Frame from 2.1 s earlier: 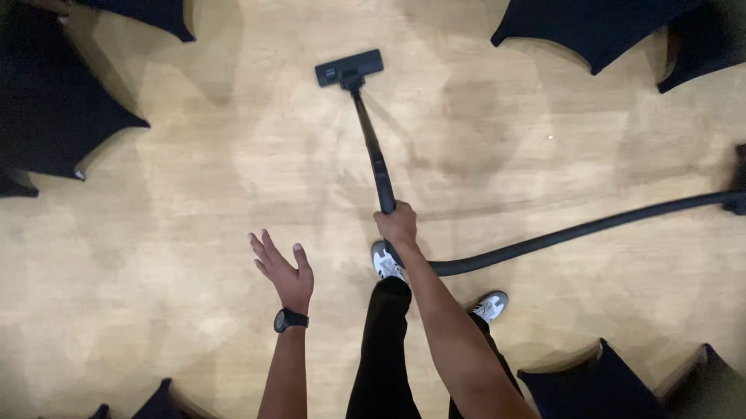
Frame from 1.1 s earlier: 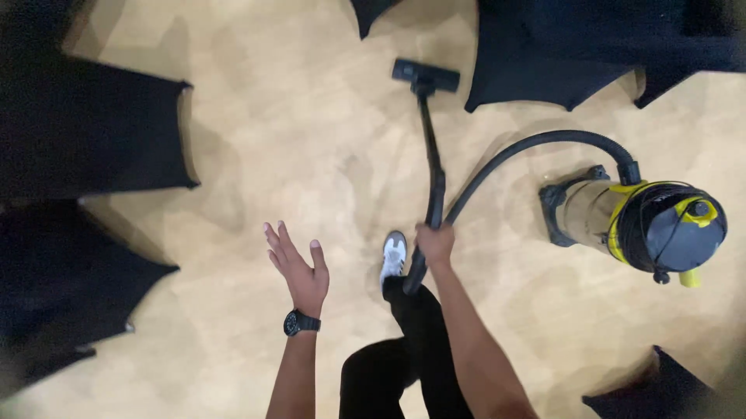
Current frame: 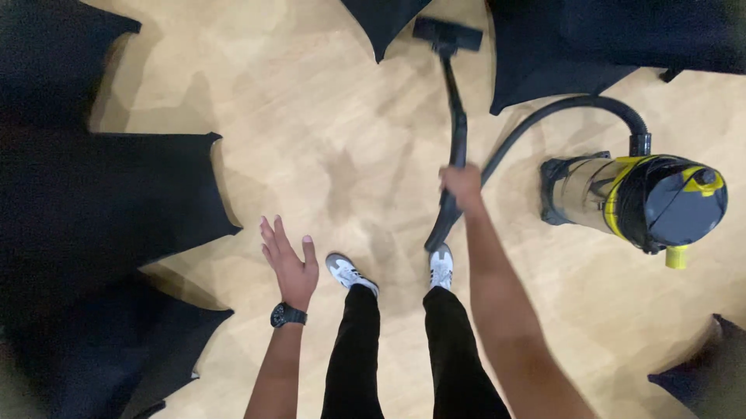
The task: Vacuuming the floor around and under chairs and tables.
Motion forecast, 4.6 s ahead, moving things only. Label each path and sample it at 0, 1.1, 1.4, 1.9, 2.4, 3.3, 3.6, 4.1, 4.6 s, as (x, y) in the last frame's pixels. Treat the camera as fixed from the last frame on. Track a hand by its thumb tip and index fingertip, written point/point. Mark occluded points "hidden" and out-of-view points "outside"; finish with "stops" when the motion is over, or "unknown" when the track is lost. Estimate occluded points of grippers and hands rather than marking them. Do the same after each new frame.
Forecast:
black vacuum wand with floor nozzle and hose: (458, 120) (306, 135) (315, 172) (331, 91) (286, 74) outside outside outside outside
left hand: (309, 239)/(278, 218) (220, 244)/(188, 227) (206, 243)/(174, 227) (190, 225)/(156, 208) (172, 152)/(134, 132) (119, 37)/(75, 16) outside outside outside
right hand: (442, 174)/(445, 181) (301, 193)/(304, 199) (323, 236)/(329, 240) (339, 151)/(346, 162) (303, 128)/(317, 133) (271, 46)/(283, 57) outside (183, 47)/(198, 49) outside

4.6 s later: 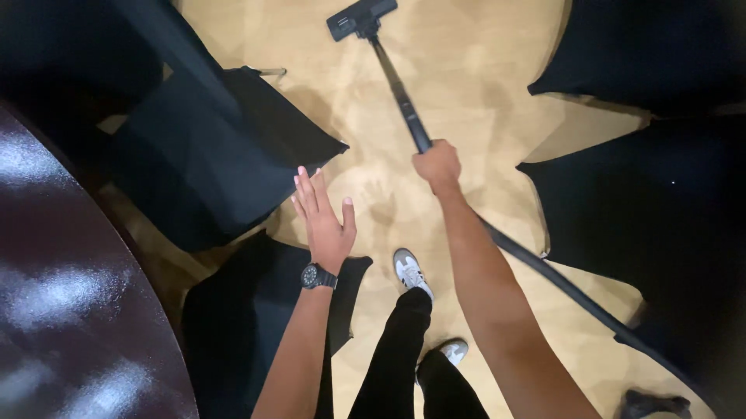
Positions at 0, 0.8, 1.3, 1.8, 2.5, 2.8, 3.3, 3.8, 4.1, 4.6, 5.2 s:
black vacuum wand with floor nozzle and hose: (404, 102) (514, 141) (483, 265) (449, 331) (344, 288) (428, 345) (391, 308) (480, 418) (480, 346) (461, 342) (450, 270)
left hand: (347, 200)/(317, 171) (377, 234)/(353, 204) (350, 355)/(309, 327) outside outside outside outside outside stops
right hand: (420, 160)/(426, 158) (495, 196)/(495, 203) (490, 322)/(494, 328) (477, 380)/(483, 381) (385, 327)/(392, 317) (459, 397)/(470, 389) (415, 355)/(419, 355) outside (469, 392)/(474, 400) (458, 393)/(469, 396) (455, 313)/(461, 316)

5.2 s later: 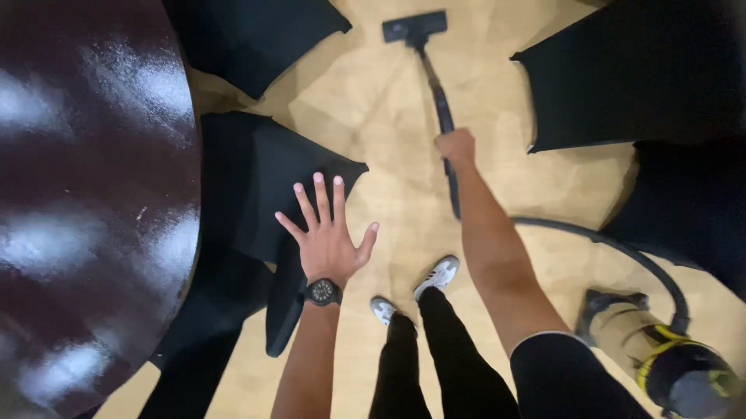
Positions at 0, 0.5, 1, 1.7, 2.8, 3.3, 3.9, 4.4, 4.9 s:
black vacuum wand with floor nozzle and hose: (438, 95) (470, 198) (489, 169) (559, 316) (659, 221) (615, 289) (571, 262) (444, 295) (497, 285)
left hand: (374, 224)/(336, 181) (365, 228)/(327, 184) (360, 228)/(320, 183) (391, 281)/(361, 243) (570, 324)/(559, 294) (504, 401)/(472, 380) outside (316, 400)/(283, 384) outside/(294, 411)
right hand: (441, 142)/(446, 151) (464, 256)/(470, 264) (481, 219)/(480, 226) (549, 348)/(551, 353) (632, 257)/(640, 261) (613, 332)/(619, 328) (577, 304)/(580, 301) (471, 337)/(479, 325) (501, 324)/(510, 319)

